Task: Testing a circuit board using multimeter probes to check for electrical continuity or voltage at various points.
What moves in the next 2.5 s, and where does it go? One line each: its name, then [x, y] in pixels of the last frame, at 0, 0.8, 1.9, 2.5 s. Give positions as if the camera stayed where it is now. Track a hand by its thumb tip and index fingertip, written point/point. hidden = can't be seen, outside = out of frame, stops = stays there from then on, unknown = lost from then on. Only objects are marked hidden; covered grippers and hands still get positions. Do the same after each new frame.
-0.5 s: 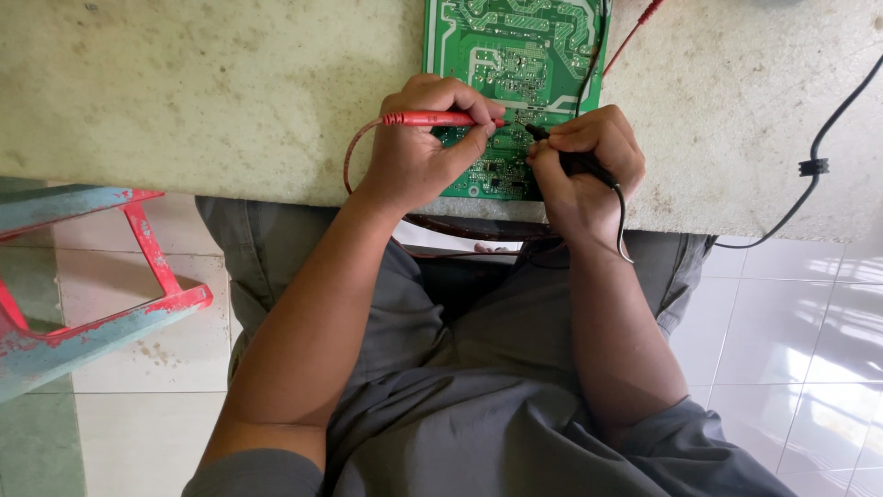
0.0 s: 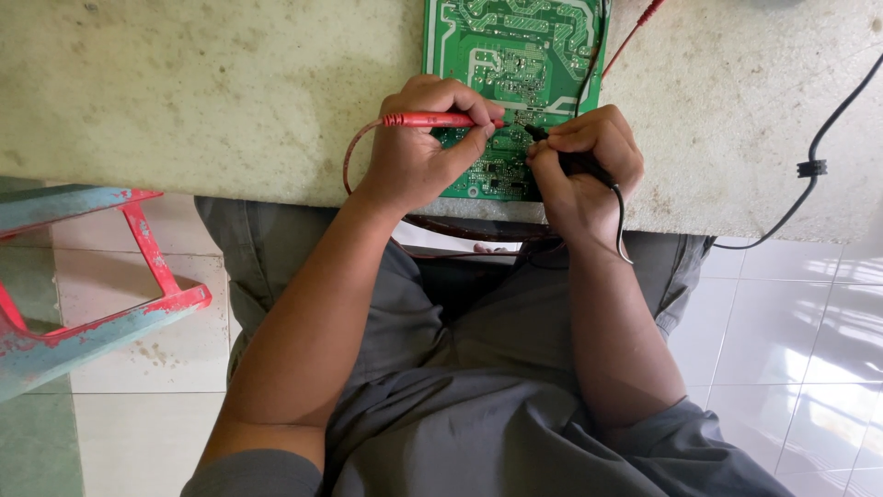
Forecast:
right hand: [540, 138]/[559, 157] [542, 137]/[558, 157] [573, 151]/[580, 161] [570, 150]/[575, 161]

